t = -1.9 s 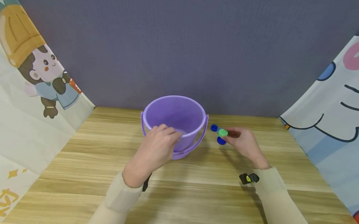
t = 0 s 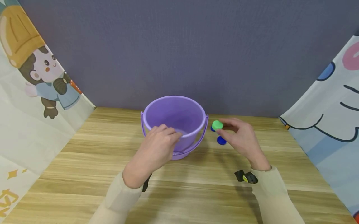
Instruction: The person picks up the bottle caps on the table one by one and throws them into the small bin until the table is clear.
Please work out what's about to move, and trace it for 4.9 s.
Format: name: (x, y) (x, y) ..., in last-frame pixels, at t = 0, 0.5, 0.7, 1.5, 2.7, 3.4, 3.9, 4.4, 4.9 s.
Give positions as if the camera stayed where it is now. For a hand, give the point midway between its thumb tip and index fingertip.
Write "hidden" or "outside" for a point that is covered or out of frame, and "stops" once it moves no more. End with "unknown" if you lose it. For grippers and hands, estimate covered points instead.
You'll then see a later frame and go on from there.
light green bottle cap: (217, 125) (215, 123) (214, 123) (213, 121) (205, 120) (200, 118) (197, 117) hidden hidden
right hand: (219, 127) (217, 124) (216, 124) (215, 122) (206, 122) (202, 120) (198, 119) (198, 118) (207, 118)

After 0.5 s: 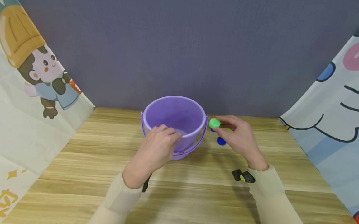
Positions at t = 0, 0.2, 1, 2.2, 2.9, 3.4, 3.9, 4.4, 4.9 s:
light green bottle cap: (214, 123) (214, 123) (212, 121) (204, 120) (199, 118) (196, 117) hidden hidden hidden
right hand: (216, 124) (215, 124) (214, 122) (205, 122) (201, 120) (197, 119) (197, 118) (206, 118) (210, 126)

